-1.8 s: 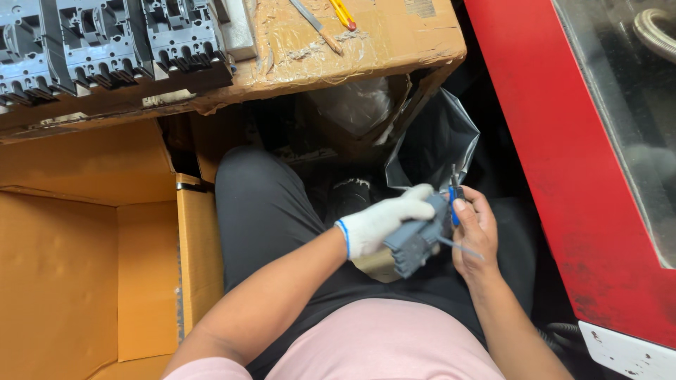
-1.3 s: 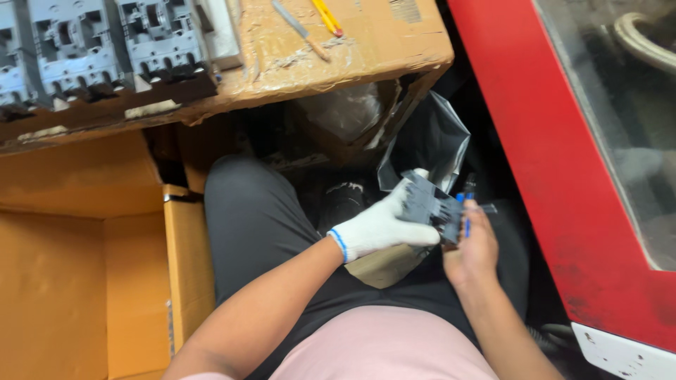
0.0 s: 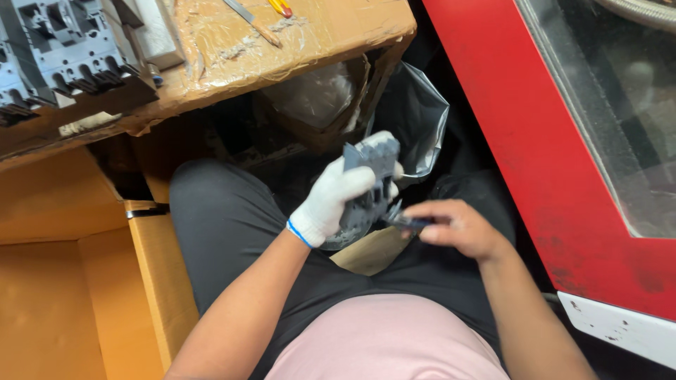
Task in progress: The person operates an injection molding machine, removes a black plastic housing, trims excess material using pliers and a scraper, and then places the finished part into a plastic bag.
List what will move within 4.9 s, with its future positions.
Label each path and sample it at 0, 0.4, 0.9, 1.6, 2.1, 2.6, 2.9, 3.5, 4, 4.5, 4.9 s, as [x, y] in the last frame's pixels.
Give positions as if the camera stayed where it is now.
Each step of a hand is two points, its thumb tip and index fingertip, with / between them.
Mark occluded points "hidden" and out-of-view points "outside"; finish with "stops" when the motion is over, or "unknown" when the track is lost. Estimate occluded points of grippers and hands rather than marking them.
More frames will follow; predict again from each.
dark grey plastic housing: [369, 185] [336, 162] [359, 157] [354, 162] [232, 15] [266, 2] outside outside [410, 169] outside [276, 8]
blue-handled cutting pliers: [414, 222] [427, 192] outside outside stops
metal scraper with wooden handle: [254, 23] [254, 23] [254, 23] [259, 35] [369, 124] [307, 77] [291, 54] [326, 111] [450, 74] [435, 82] [315, 74]
thin grey plastic sprue: [394, 213] [391, 177] hidden hidden hidden hidden hidden hidden hidden hidden hidden
left hand: [374, 179]/[391, 145] [336, 148]/[332, 121] [366, 181]/[345, 135] [359, 188]/[342, 143] [258, 41]/[247, 9] [276, 14]/outside [275, 11]/outside [276, 12]/outside [384, 179]/[383, 96] [294, 27]/outside [284, 17]/outside
right hand: [419, 228]/[399, 211] [431, 178]/[420, 185] [301, 5]/outside [279, 48]/[279, 32] [375, 122]/[364, 129] [321, 83]/[314, 98] [291, 54]/[285, 66] [338, 114]/[334, 126] [456, 93]/[442, 102] [439, 75]/[422, 90] [330, 83]/[328, 104]

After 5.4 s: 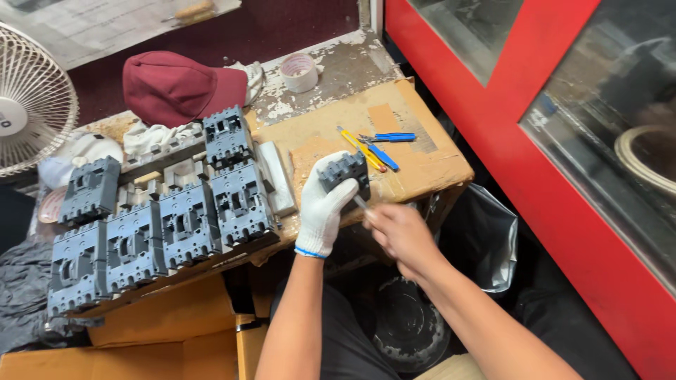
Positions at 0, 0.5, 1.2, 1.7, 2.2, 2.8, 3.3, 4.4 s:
dark grey plastic housing: [346, 175] [353, 182] [402, 293] [400, 288] [385, 280] [422, 318] [395, 291] [384, 284]
metal scraper with wooden handle: [364, 208] [393, 244] [340, 193] [339, 183] stops
yellow utility knife: [361, 149] [361, 149] [361, 149] [342, 156] [382, 156] [472, 268] [442, 314] [378, 369]
left hand: [351, 183]/[344, 158] [364, 189]/[353, 162] [414, 310]/[397, 296] [407, 303]/[392, 295] [396, 296]/[383, 280] [405, 271]/[428, 280] [370, 262]/[400, 264] [365, 262]/[382, 258]
right hand: [366, 210]/[364, 224] [401, 249]/[401, 265] [359, 213]/[356, 204] [342, 180]/[344, 169] [379, 195]/[371, 185] [445, 302]/[445, 291] [427, 343]/[430, 321] outside

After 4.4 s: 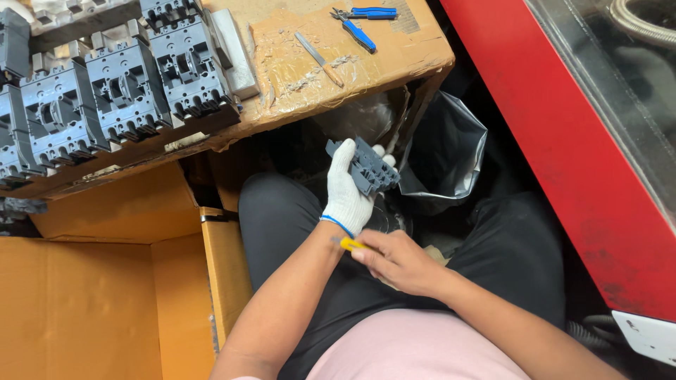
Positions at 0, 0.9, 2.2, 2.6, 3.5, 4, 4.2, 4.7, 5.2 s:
dark grey plastic housing: [365, 167] [358, 154] [360, 156] [366, 152] [386, 163] [388, 164] [395, 169] [400, 168] [382, 161]
yellow utility knife: [354, 246] [376, 212] [404, 197] [419, 190] [387, 189] [427, 181] [428, 184] [443, 153] [394, 207]
left hand: [346, 142]/[366, 142] [346, 147]/[365, 128] [333, 139]/[359, 129] [344, 144]/[364, 117] [378, 160]/[385, 118] [367, 155]/[386, 117] [346, 144]/[404, 127] [391, 152]/[418, 136] [362, 135]/[387, 126]
right hand: [359, 251]/[361, 257] [378, 226]/[384, 219] [416, 200]/[414, 190] [436, 199]/[423, 188] [401, 199]/[417, 206] [431, 186]/[431, 181] [418, 197]/[425, 178] [455, 165]/[449, 173] [404, 210]/[403, 209]

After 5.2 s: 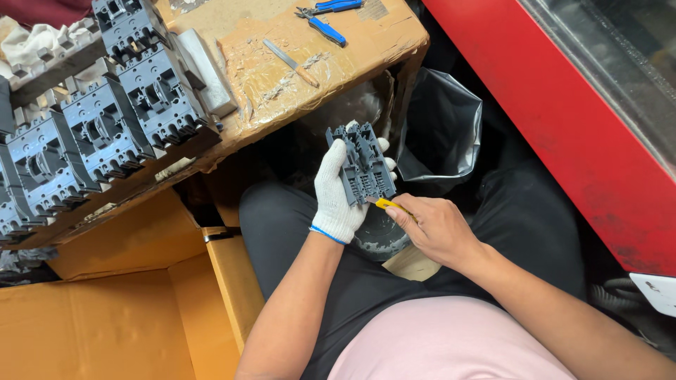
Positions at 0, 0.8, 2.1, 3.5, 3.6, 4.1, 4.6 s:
dark grey plastic housing: [361, 164] [353, 161] [363, 166] [70, 7] [75, 12] [97, 44] [79, 43]
yellow utility knife: [389, 205] [406, 193] [436, 183] [427, 202] [425, 200] [413, 204] [443, 195]
left hand: [337, 142]/[361, 128] [330, 144]/[352, 128] [324, 157]/[354, 117] outside outside [90, 1]/[92, 10] outside/[7, 11]
right hand: [390, 210]/[391, 208] [410, 206]/[399, 181] [408, 196]/[405, 181] [433, 211]/[427, 200] [432, 210]/[428, 198] [423, 215]/[424, 204] [450, 206]/[448, 194]

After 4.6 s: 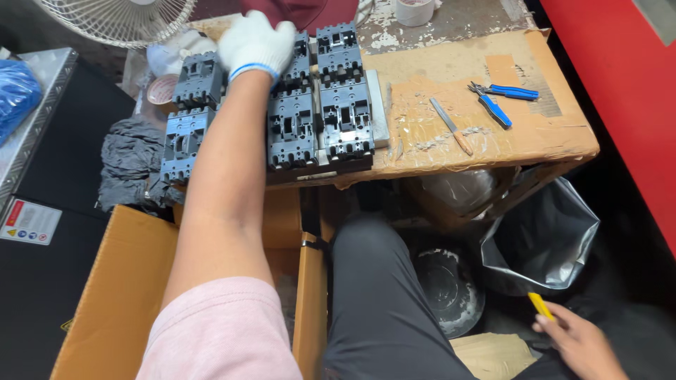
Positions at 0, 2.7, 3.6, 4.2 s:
dark grey plastic housing: [198, 79] [344, 84] [487, 284] [492, 302]
yellow utility knife: [542, 308] [498, 141] stops
clear plastic bag: hidden [507, 240] [494, 266] [512, 311]
left hand: [278, 26]/[253, 29] [353, 96]/[366, 53] [494, 314]/[512, 272] [495, 316]/[520, 291]
right hand: [540, 320]/[539, 305] [546, 261]/[539, 254] [541, 310]/[548, 320] [524, 319]/[512, 315]

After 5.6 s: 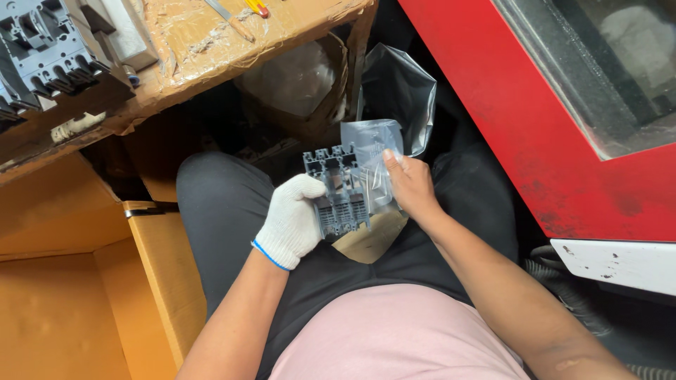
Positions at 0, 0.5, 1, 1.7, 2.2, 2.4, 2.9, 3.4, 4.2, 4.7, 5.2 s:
dark grey plastic housing: [337, 191] [326, 177] [366, 195] [356, 181] [348, 179] [337, 177] [351, 176] [377, 182] [373, 236] [367, 226] [357, 182]
clear plastic bag: [372, 158] [385, 160] [401, 161] [397, 148] [373, 163] [360, 150] [375, 155] [377, 181] [376, 233] [367, 220] [357, 179]
left hand: [318, 186]/[345, 175] [317, 177]/[320, 155] [348, 195]/[358, 177] [340, 190]/[345, 165] [334, 183]/[338, 149] [331, 180]/[327, 150] [354, 188]/[331, 153] [343, 184]/[330, 160] [358, 194]/[369, 177] [332, 193]/[340, 175] [343, 233]/[328, 183]
right hand: [387, 153]/[387, 174] [405, 152]/[398, 162] [421, 146]/[410, 154] [408, 156]/[393, 157] [389, 165]/[360, 192] [386, 173]/[391, 188] [367, 184]/[376, 187] [390, 166]/[396, 181] [401, 165]/[394, 162] [371, 219]/[339, 220] [345, 228]/[364, 173]

